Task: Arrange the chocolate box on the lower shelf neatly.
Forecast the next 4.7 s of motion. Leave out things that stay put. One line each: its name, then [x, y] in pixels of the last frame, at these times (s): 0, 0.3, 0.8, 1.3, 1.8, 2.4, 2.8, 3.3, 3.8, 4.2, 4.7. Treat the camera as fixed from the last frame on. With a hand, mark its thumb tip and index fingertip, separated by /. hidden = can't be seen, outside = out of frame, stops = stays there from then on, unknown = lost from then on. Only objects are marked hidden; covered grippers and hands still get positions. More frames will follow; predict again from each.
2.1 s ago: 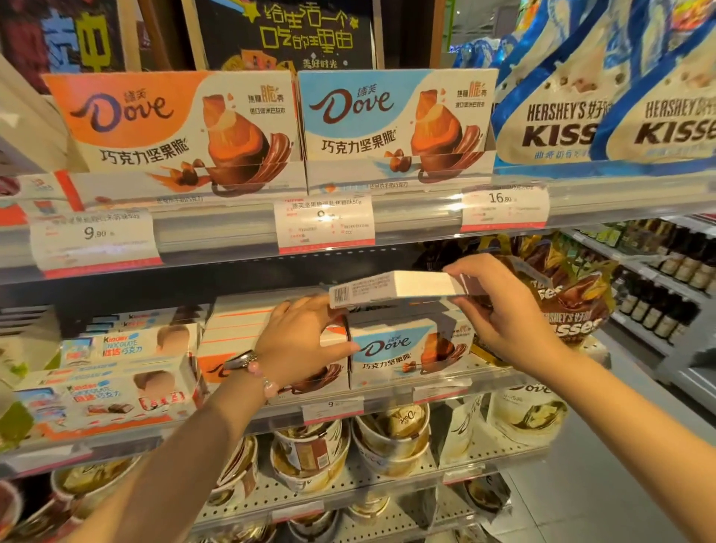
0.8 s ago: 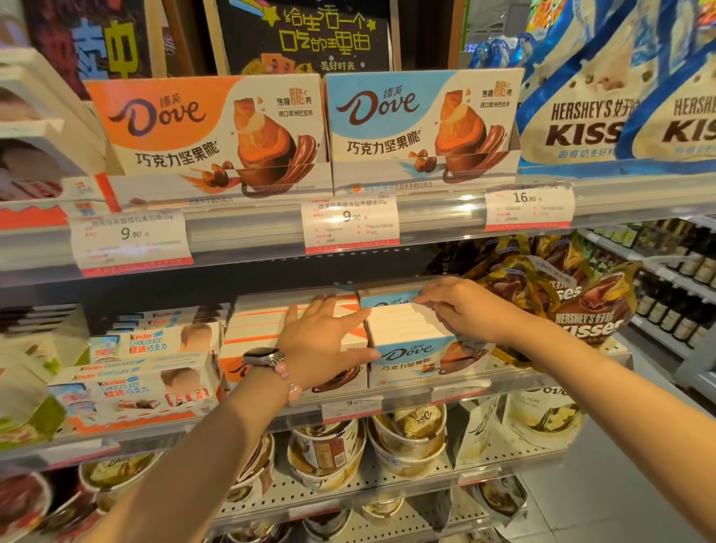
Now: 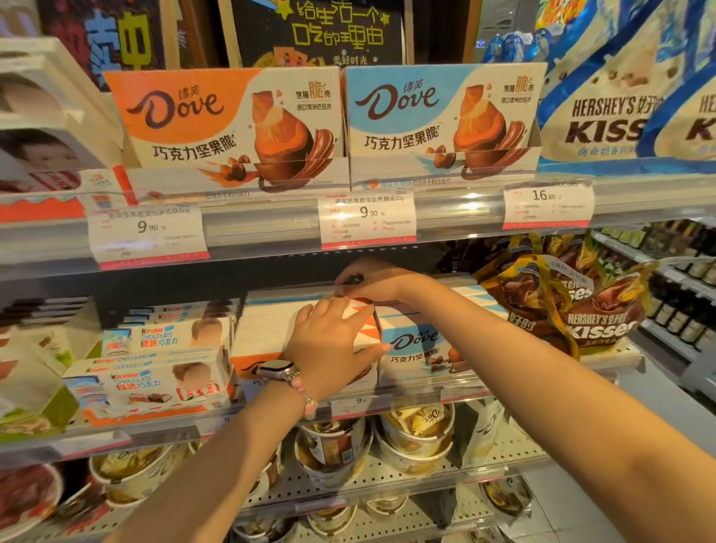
blue Dove chocolate box: [296, 294] [298, 294] [320, 278] [425, 266] [424, 268] [432, 271] [427, 275] [427, 286] [416, 285] stops
left hand: [387, 338]/[371, 296] [387, 340]/[370, 298] [389, 343]/[370, 301] [419, 341]/[398, 307] [416, 350]/[407, 300] [418, 353]/[407, 300] [414, 358]/[392, 281] [416, 357]/[401, 275] [412, 352]/[391, 284] [423, 337]/[389, 289] [421, 329]/[393, 300]
right hand: [335, 293]/[333, 289] [334, 293]/[334, 290] [373, 270]/[367, 250] [477, 273]/[473, 257] [476, 264]/[468, 245] [481, 255]/[471, 234] [468, 260]/[455, 241] [459, 280]/[453, 265] [441, 289]/[443, 270] [438, 292]/[437, 274] [447, 280]/[441, 286]

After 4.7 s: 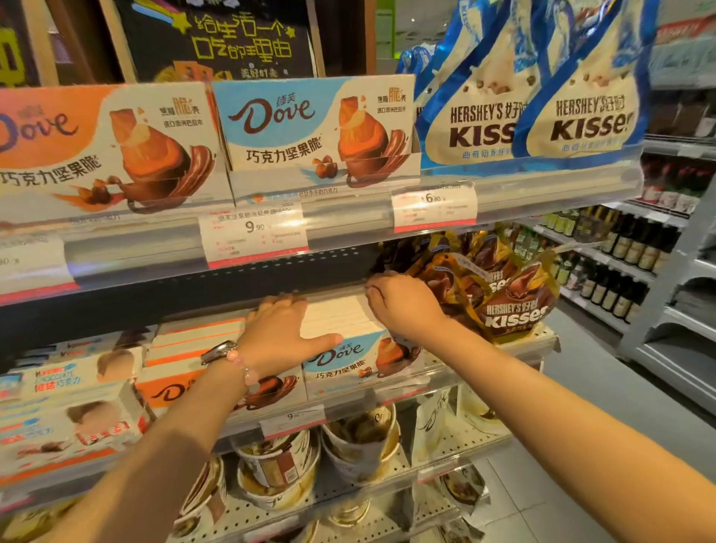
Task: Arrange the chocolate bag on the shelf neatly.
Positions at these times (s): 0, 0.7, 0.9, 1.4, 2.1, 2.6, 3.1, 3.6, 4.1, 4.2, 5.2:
brown Hershey's Kisses bag: [450, 291] [450, 310] [446, 310] [454, 310] [469, 315] [461, 316] [462, 316] [493, 313] [483, 313] stops
brown Hershey's Kisses bag: [517, 302] [552, 299] [525, 300] [519, 297] [517, 292] [513, 292] [503, 291] [527, 281] stops
blue Hershey's Kisses bag: [483, 95] [483, 95] [483, 95] [483, 95] [483, 95] [483, 95] [483, 95] [483, 95] [483, 95] [489, 94] [466, 98]
blue Hershey's Kisses bag: [587, 87] [587, 87] [587, 87] [587, 87] [587, 87] [587, 87] [587, 87] [587, 87] [587, 87] [582, 94] [568, 97]
left hand: [343, 335]/[319, 310] [464, 303]/[432, 257] [473, 296]/[439, 248] [466, 285]/[452, 281] [498, 296]/[488, 287] [488, 301]/[463, 302] [495, 292]/[470, 267] [552, 282]/[531, 258] [525, 96]/[523, 73] [519, 65]/[508, 31] [502, 38]/[467, 72]
right hand: [370, 284]/[368, 291] [542, 287]/[553, 274] [545, 280]/[572, 254] [527, 276]/[530, 281] [522, 278]/[521, 281] [522, 277]/[521, 284] [530, 282]/[524, 261] [585, 253]/[570, 239] [630, 95]/[638, 57] [629, 75]/[655, 22] [614, 22]/[593, 55]

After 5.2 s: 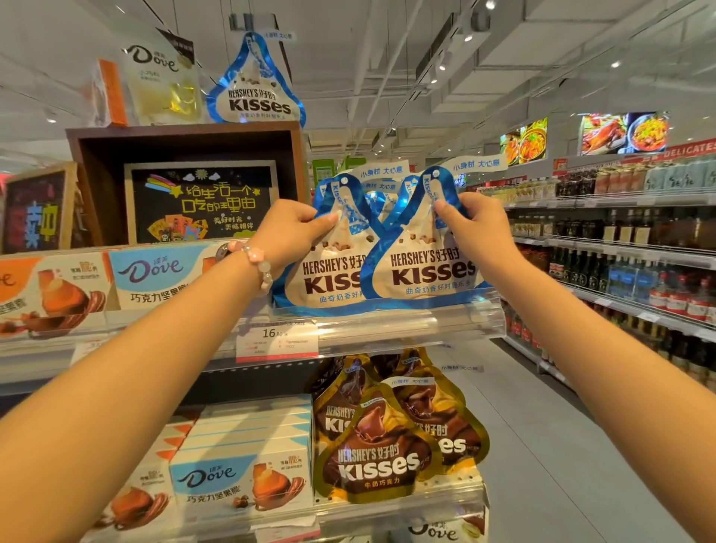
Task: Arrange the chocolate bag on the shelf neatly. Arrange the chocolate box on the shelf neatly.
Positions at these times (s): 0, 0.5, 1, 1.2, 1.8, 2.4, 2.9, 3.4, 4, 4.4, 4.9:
blue Hershey's Kisses bag: [427, 246] [424, 246] [423, 220] [423, 220] [423, 220] [423, 220] [423, 220] hidden hidden hidden hidden
left hand: [335, 213]/[325, 233] [331, 212]/[318, 213] [225, 229]/[216, 217] [188, 263]/[192, 233] [127, 264]/[170, 263] [112, 265]/[157, 254] [110, 261]/[159, 238] [24, 290]/[66, 269] [18, 295]/[61, 261] outside/[53, 270] outside/[49, 242]
right hand: [437, 197]/[438, 216] [438, 210]/[469, 178] [291, 211]/[289, 169] [230, 235]/[230, 188] [209, 262]/[226, 258] [203, 266]/[218, 260] [171, 272]/[209, 264] [62, 274]/[111, 274] [83, 276]/[111, 266] [51, 279]/[93, 268] [34, 273]/[88, 269]

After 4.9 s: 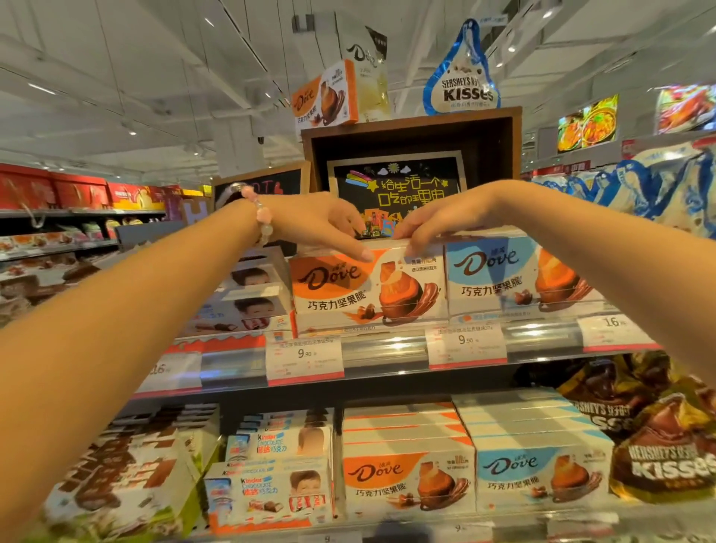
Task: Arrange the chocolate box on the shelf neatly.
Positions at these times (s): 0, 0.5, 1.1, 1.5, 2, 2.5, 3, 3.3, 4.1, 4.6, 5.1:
white Kinder chocolate box: hidden [204, 316] [208, 311] [217, 307] [220, 307] [217, 307] [222, 308] [222, 308] [232, 306] [243, 306] [253, 309]
white Kinder chocolate box: hidden [203, 285] [208, 274] [211, 273] [209, 273] [202, 271] [213, 267] [215, 272] [210, 274] [218, 273] hidden
left hand: [372, 255]/[366, 234] [219, 259]/[214, 239] [167, 327]/[191, 257] [169, 323]/[200, 251] [171, 299]/[191, 258] [173, 294]/[190, 266] [177, 256]/[188, 256] [179, 267]/[196, 265] [193, 267]/[182, 288] [180, 297]/[202, 281] [97, 301]/[109, 260]
right hand: [403, 262]/[398, 260] [249, 269]/[248, 204] [241, 301]/[224, 236] [235, 304]/[226, 264] [242, 250]/[232, 244] [245, 253]/[239, 256] [259, 250]/[245, 245] [263, 252]/[249, 255] [252, 265]/[246, 286] [257, 281]/[252, 279] [167, 283]/[173, 250]

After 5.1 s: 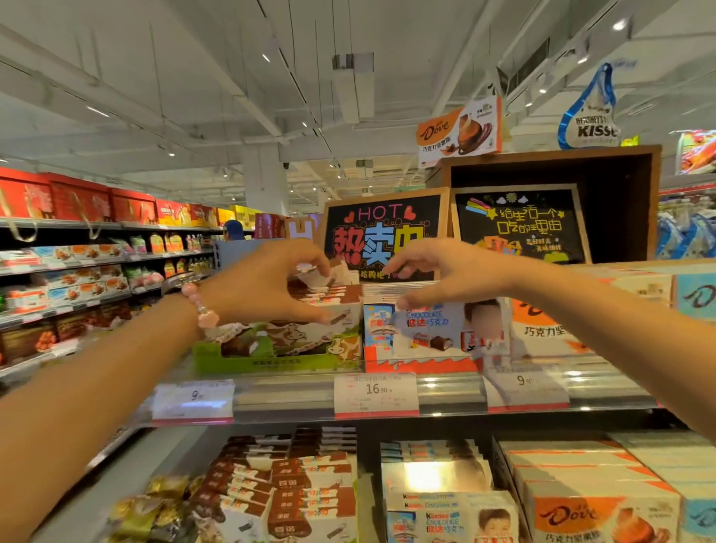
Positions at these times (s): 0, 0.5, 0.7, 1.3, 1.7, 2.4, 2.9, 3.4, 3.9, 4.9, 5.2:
brown and white cow-print chocolate box: [333, 278] [313, 273] [310, 273] [304, 272] [302, 275] [322, 272] [316, 288] [318, 292] [317, 281] hidden hidden
left hand: [333, 315]/[336, 275] [289, 309]/[290, 288] [290, 310]/[290, 295] [253, 319]/[257, 280] [259, 311]/[263, 279] [261, 310]/[262, 279] [258, 296]/[267, 261] [247, 303]/[274, 284] [251, 299]/[276, 291] [255, 319]/[259, 276] [262, 330]/[283, 290]
right hand: [393, 301]/[379, 268] [324, 291]/[328, 286] [321, 289]/[330, 283] [321, 296]/[336, 279] [304, 311]/[310, 281] [305, 249]/[300, 247] [270, 276]/[279, 266] [272, 281]/[278, 274] [294, 298]/[307, 252] [320, 307]/[340, 258] [321, 309]/[331, 278]

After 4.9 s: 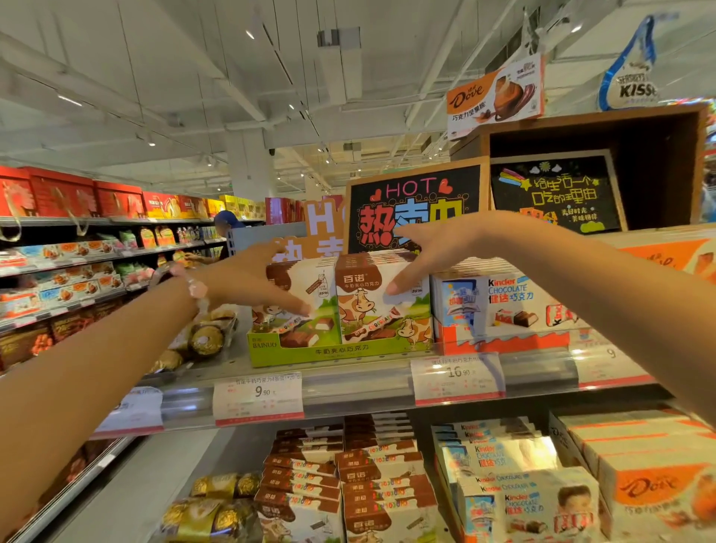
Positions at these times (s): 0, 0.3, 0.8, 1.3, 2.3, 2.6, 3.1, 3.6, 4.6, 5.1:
left hand: [312, 305]/[307, 258] [328, 316]/[331, 273] [342, 302]/[341, 265] [322, 302]/[321, 251] outside/[337, 472] [322, 542]/[315, 474] [326, 521]/[320, 451] outside/[344, 447] [363, 533]/[347, 430] [365, 531]/[356, 445]
right hand: [385, 288]/[389, 235] [385, 290]/[381, 257] [379, 277]/[377, 251] [376, 277]/[364, 236] [376, 508]/[357, 432] [363, 462]/[362, 446] [359, 465]/[349, 425] [357, 469]/[353, 434] [401, 443]/[390, 448] [401, 457]/[396, 472]

